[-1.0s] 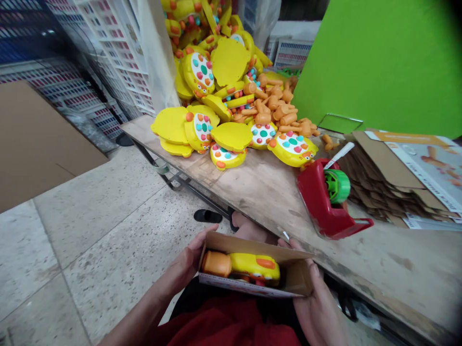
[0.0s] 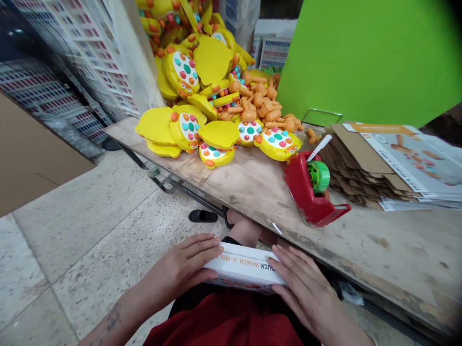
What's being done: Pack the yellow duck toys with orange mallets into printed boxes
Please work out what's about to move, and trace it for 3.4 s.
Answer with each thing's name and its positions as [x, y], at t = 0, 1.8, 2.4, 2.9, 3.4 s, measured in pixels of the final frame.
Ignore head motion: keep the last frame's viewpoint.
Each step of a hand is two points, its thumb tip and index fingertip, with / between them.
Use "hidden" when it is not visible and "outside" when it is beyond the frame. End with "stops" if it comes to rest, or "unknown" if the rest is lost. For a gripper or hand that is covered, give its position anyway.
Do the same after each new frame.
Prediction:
printed duck toy box: [245, 268] [261, 258] [264, 255] [263, 256] [258, 250]
left hand: [216, 274]/[226, 253] [245, 270]/[263, 264] [246, 271]/[261, 254] [245, 274]/[263, 266] [243, 269]/[257, 258]
right hand: [280, 283]/[270, 261] [346, 204]/[341, 207] [279, 288]/[283, 302] [269, 272]/[271, 287] [254, 265]/[262, 284]

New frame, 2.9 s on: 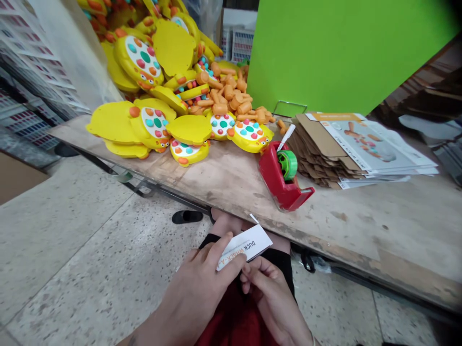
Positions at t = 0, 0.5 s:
right hand: [244, 265]/[248, 278] [232, 261]/[242, 277]

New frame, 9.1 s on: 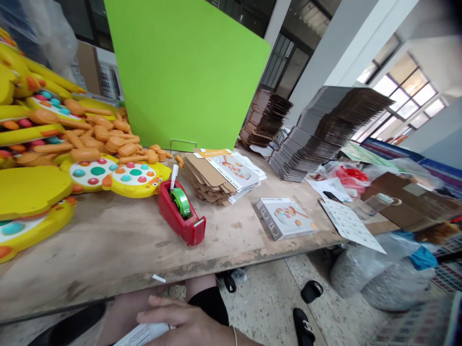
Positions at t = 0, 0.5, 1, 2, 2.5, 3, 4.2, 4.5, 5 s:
printed duck toy box: hidden [136, 335] outside outside outside outside outside outside outside

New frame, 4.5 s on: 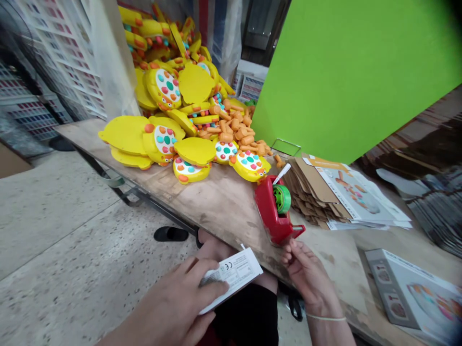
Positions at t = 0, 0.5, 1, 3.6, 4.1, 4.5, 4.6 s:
printed duck toy box: [227, 279] [228, 286] [228, 280] hidden [186, 255] [198, 268] [197, 269]
yellow duck toy: [250, 164] [250, 164] [250, 164] [247, 166] [238, 163] [238, 226] [239, 225]
left hand: [205, 307]/[233, 294] [210, 312]/[229, 287] [212, 309]/[232, 281] unknown
right hand: [292, 244]/[292, 250] [235, 307]/[238, 321] [230, 297]/[244, 306] [246, 172]/[240, 176] [243, 183]/[245, 175] [261, 240]/[257, 216] [259, 233]/[256, 213]

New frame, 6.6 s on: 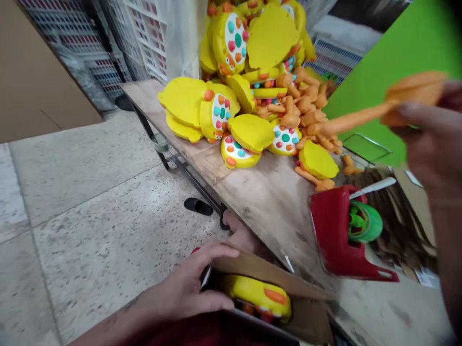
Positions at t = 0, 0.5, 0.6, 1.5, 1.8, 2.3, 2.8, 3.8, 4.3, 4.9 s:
printed duck toy box: [267, 298] [287, 343] [282, 336] [268, 322] [274, 340] [272, 340] [272, 328] [249, 338] [268, 324] outside
yellow duck toy: [258, 298] [281, 336] [282, 342] hidden hidden [274, 344] [279, 331] [256, 339] [267, 322] hidden
orange toy mallet: hidden [243, 321] [233, 320] hidden hidden [230, 322] [234, 304] [232, 328] [226, 301] hidden
left hand: [232, 308]/[238, 256] outside/[251, 283] outside/[246, 280] [221, 328]/[241, 300] outside/[248, 317] [245, 302]/[249, 284] outside/[233, 262] [219, 339]/[230, 292] [216, 342]/[231, 271] [225, 344]/[248, 321]

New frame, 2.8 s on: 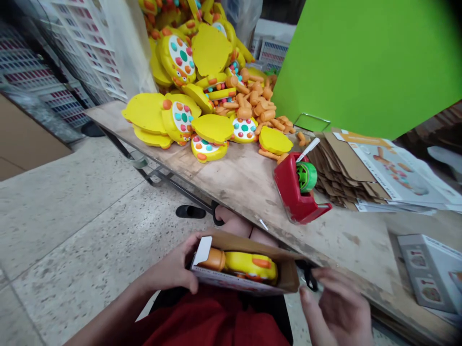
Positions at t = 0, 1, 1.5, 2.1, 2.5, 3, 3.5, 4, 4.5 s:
printed duck toy box: [245, 266] [236, 287] [249, 271] [251, 279] [248, 273] [247, 267] [245, 257] [253, 250] [249, 246]
yellow duck toy: [250, 266] [241, 286] [248, 270] hidden hidden hidden hidden hidden hidden
orange toy mallet: [214, 259] [222, 285] [214, 266] hidden hidden hidden hidden hidden hidden
left hand: [196, 291]/[214, 234] [213, 297]/[219, 262] [208, 294]/[217, 246] [206, 280]/[220, 260] [216, 274]/[228, 261] [206, 270]/[227, 259] [224, 266]/[246, 259] [231, 271]/[259, 266] [230, 267]/[256, 261]
right hand: [299, 282]/[307, 269] [265, 286]/[242, 274] [312, 279]/[296, 259] [287, 303]/[280, 280] [284, 298]/[277, 276] [283, 292]/[274, 276] [296, 274]/[293, 269] [329, 196]/[323, 200] [331, 211]/[326, 213]

